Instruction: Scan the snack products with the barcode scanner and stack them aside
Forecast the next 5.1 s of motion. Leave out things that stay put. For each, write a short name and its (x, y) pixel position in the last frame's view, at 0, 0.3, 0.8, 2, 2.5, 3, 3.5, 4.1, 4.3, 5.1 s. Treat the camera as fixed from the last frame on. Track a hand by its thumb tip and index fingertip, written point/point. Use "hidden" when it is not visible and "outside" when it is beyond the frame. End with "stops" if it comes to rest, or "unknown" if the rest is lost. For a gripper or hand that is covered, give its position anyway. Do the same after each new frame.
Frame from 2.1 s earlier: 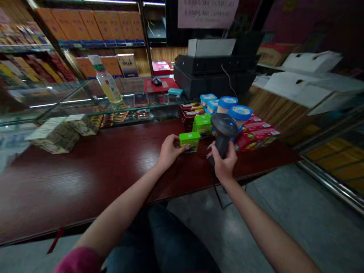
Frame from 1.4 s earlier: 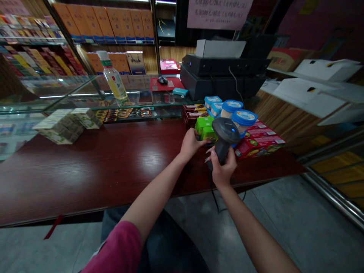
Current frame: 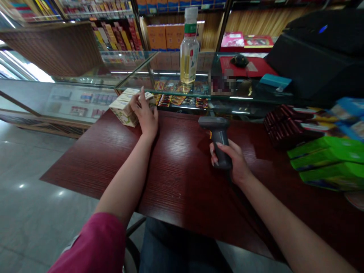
black handheld barcode scanner: (217, 134) (218, 135) (223, 133) (221, 137) (212, 140) (221, 138) (263, 132) outside outside (329, 176)
white and green carton: (147, 99) (147, 104) (178, 111) (186, 116) (183, 115) (184, 118) (189, 117) (299, 148) (308, 155) (307, 152)
left hand: (156, 110)/(147, 92) (153, 111)/(136, 99) (176, 112)/(175, 108) (186, 121)/(184, 108) (183, 110)/(180, 111) (181, 118)/(183, 114) (187, 124)/(180, 114) (271, 148)/(268, 138) (275, 153)/(272, 142) (243, 142)/(243, 131)
right hand: (216, 143)/(216, 146) (217, 143)/(216, 147) (225, 140)/(219, 144) (219, 145)/(217, 149) (208, 152)/(207, 149) (217, 146)/(218, 145) (250, 143)/(252, 143) outside outside (305, 187)/(303, 183)

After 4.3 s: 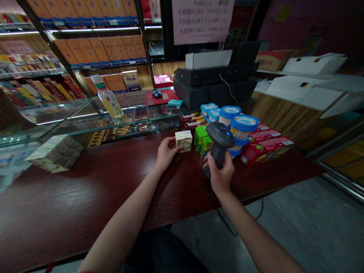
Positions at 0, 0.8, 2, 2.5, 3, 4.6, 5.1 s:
black handheld barcode scanner: (219, 143) (190, 149) (146, 144) (156, 137) (156, 140) (150, 143) (174, 139)
white and green carton: (64, 148) (64, 148) (123, 142) (142, 138) (143, 144) (126, 140) (138, 141)
left hand: (182, 146)/(178, 140) (163, 147)/(160, 140) (128, 149)/(115, 146) (140, 146)/(135, 135) (141, 150)/(140, 142) (120, 142)/(122, 137) (141, 147)/(133, 144)
right hand: (208, 153)/(213, 152) (182, 160)/(188, 158) (145, 152)/(148, 150) (155, 145)/(157, 145) (154, 149)/(156, 149) (146, 151)/(152, 151) (170, 154)/(179, 142)

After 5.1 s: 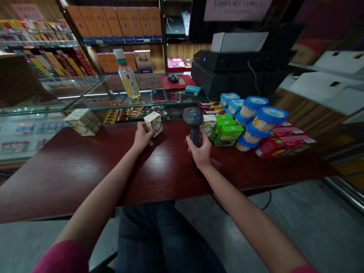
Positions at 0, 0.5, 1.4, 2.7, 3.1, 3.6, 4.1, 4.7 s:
black handheld barcode scanner: (194, 124) (248, 130) (189, 139) (150, 131) (146, 133) (135, 139) (140, 136) (173, 121)
white and green carton: (154, 124) (207, 134) (210, 130) stops
white and green carton: (86, 120) (86, 120) (86, 120) (133, 134) (126, 128) (123, 125) (122, 125) (131, 125)
left hand: (156, 129)/(149, 126) (203, 140)/(198, 134) (143, 129)/(138, 127) (131, 141)/(129, 129) (127, 127)/(128, 126) (124, 124)/(126, 127) (123, 126)/(121, 121) (135, 131)/(127, 126)
right hand: (190, 138)/(198, 128) (229, 142)/(240, 136) (185, 153)/(190, 142) (145, 136)/(151, 137) (141, 140)/(147, 141) (134, 151)/(138, 144) (136, 146)/(143, 143) (165, 134)/(174, 127)

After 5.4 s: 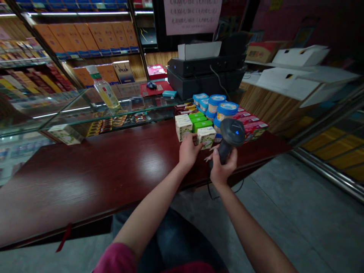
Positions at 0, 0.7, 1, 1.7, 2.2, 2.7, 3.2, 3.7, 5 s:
black handheld barcode scanner: (230, 138) (166, 136) (123, 135) (137, 129) (160, 132) (160, 134) (164, 133) (163, 132) (215, 137)
white and green carton: (66, 135) (66, 135) (64, 136) (106, 133) (149, 123) (148, 124) (145, 123) (145, 124) (189, 141)
left hand: (202, 144)/(198, 137) (126, 139)/(122, 135) (76, 141)/(50, 137) (104, 141)/(99, 133) (152, 130)/(146, 125) (149, 123)/(146, 129) (147, 123)/(143, 127) (147, 124)/(143, 128) (188, 147)/(180, 138)
right hand: (215, 148)/(221, 147) (160, 147)/(164, 144) (120, 148)/(127, 142) (134, 141)/(137, 135) (158, 143)/(162, 142) (159, 146)/(164, 145) (163, 145)/(167, 144) (163, 144)/(167, 144) (203, 150)/(209, 147)

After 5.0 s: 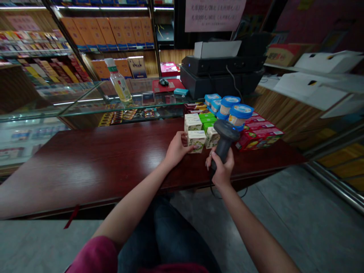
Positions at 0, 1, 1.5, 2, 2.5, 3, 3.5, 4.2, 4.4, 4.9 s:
black handheld barcode scanner: (225, 139) (242, 143) (262, 157) (159, 125) (160, 123) (157, 126) (164, 124) (148, 134) (147, 134) (155, 129)
white and green carton: (212, 137) (212, 137) (206, 147) (132, 126) (132, 127) (133, 132) (140, 139) (130, 125) stops
white and green carton: (197, 141) (197, 136) stops
left hand: (195, 146)/(188, 136) (213, 143)/(219, 125) (200, 147)/(198, 133) (130, 122)/(122, 116) (128, 126)/(127, 128) (132, 138)/(136, 127) (137, 145)/(144, 130) (127, 122)/(126, 120) (129, 123)/(126, 119) (120, 127)/(124, 123)
right hand: (211, 151)/(218, 149) (222, 152)/(229, 152) (231, 161)/(245, 160) (156, 139)/(161, 135) (157, 132)/(162, 131) (155, 134)/(160, 134) (161, 131)/(166, 131) (146, 146)/(150, 142) (146, 146)/(150, 142) (153, 137)/(158, 137)

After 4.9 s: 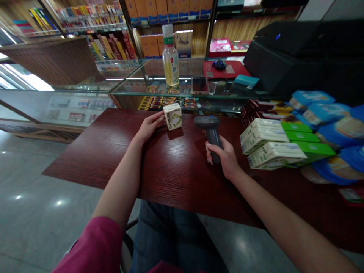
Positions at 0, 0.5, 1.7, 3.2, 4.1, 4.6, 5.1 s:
black handheld barcode scanner: (210, 131) (209, 130) (262, 128) (212, 128) (196, 140) (199, 138) (206, 133)
white and green carton: (173, 117) (173, 112) (142, 104) stops
white and green carton: (276, 155) (276, 155) (276, 155) (175, 120) (171, 116) (173, 119) (165, 120)
left hand: (165, 117)/(167, 112) (183, 119)/(164, 102) (213, 134)/(205, 115) (175, 122)/(172, 107) (171, 111)/(169, 112) (170, 114)/(172, 111) (160, 113)/(154, 107)
right hand: (205, 143)/(210, 143) (203, 143)/(208, 143) (236, 146)/(246, 142) (208, 137)/(213, 137) (193, 156)/(197, 149) (195, 153)/(199, 150) (201, 146)/(205, 146)

